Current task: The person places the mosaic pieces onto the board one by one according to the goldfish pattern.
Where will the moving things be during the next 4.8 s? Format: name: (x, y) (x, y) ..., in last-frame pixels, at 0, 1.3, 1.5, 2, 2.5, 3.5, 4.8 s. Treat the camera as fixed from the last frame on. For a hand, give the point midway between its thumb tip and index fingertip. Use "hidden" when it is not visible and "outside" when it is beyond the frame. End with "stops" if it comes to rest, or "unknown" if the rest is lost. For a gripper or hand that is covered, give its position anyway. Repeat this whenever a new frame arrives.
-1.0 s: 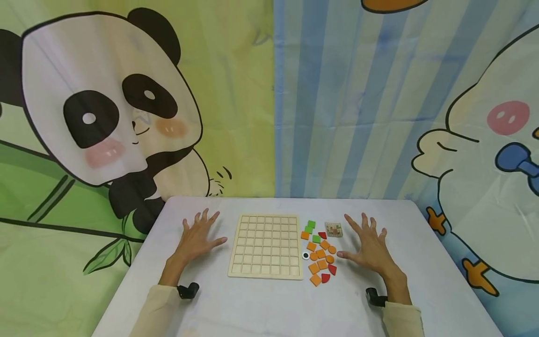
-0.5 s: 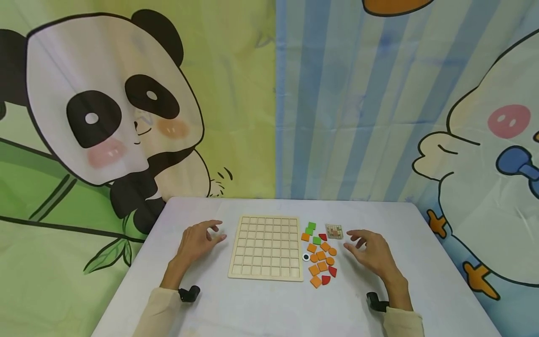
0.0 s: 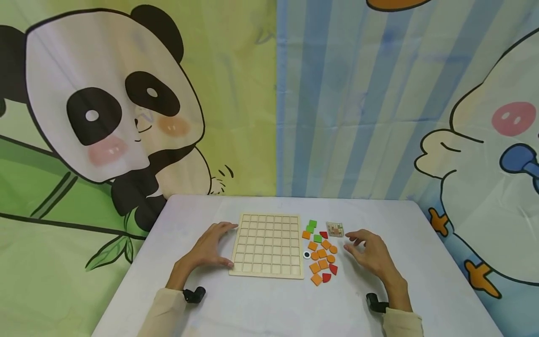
orange round mosaic piece: (331, 259) (331, 259) (331, 259) (331, 257) (320, 253) (282, 249) (258, 249)
right hand: (344, 244) (330, 260) (330, 261) (329, 259) (317, 257) (279, 253) (255, 252)

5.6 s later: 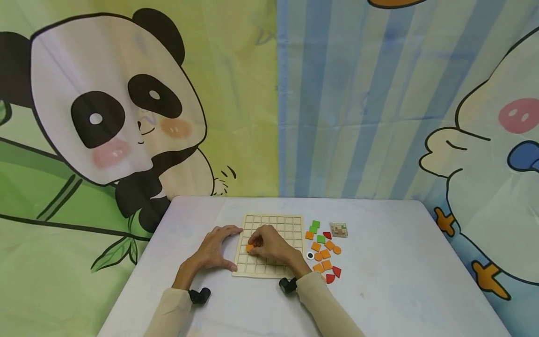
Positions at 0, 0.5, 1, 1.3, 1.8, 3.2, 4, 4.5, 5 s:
orange round mosaic piece: (337, 250) (337, 250) (337, 250) (337, 250) (337, 250) (337, 250) (326, 244) (300, 241) (283, 239)
right hand: (245, 250) (240, 249) (241, 249) (243, 248) (273, 235) (335, 251) (324, 247) (297, 244) (278, 242)

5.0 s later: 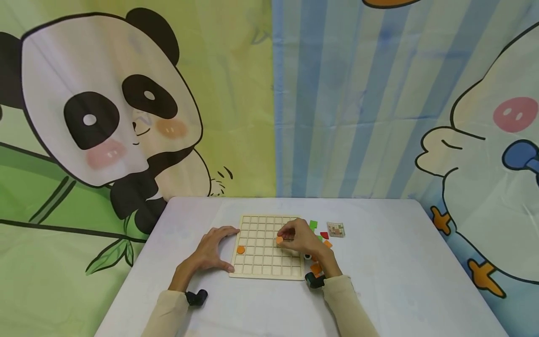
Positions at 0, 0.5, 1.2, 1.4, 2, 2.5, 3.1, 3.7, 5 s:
orange round mosaic piece: (280, 240) (267, 238) (252, 233) (249, 233) (245, 234) stops
right hand: (276, 242) (264, 240) (249, 235) (246, 234) (242, 233) (241, 233) (253, 232) (286, 237) (312, 258)

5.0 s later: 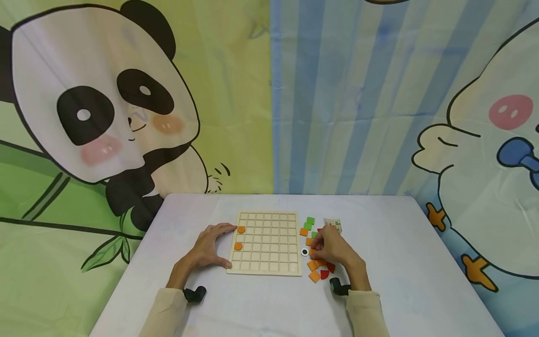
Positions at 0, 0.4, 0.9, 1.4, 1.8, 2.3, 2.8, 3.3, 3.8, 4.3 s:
orange round mosaic piece: (312, 253) (313, 252) (312, 248) (298, 248) (288, 251) (279, 251) (268, 252) (255, 253) (247, 255) (246, 255)
right hand: (309, 254) (311, 254) (309, 250) (294, 251) (285, 255) (275, 255) (264, 255) (250, 256) (243, 257) (242, 257)

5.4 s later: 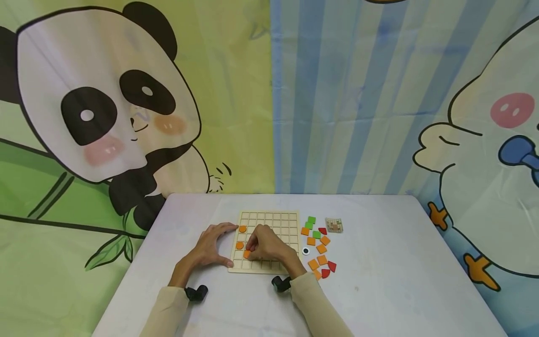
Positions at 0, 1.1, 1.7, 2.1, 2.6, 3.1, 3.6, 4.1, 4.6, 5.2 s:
red quarter-circle mosaic piece: (332, 266) (332, 266) (332, 266) (332, 266) (332, 266) (332, 266) (332, 266) (332, 266) (332, 264) (322, 260)
right hand: (245, 256) (289, 242) (303, 242) (309, 241) (312, 243) (316, 247) (324, 255) (329, 268) (329, 267) (319, 264)

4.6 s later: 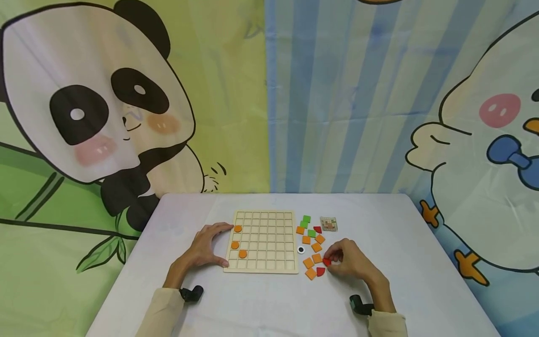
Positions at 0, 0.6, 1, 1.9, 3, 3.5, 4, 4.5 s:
red quarter-circle mosaic piece: (327, 262) (317, 258) (305, 259) (290, 259) (269, 254) (257, 253) stops
right hand: (324, 265) (314, 262) (302, 262) (288, 262) (266, 258) (253, 258) (248, 258) (248, 256)

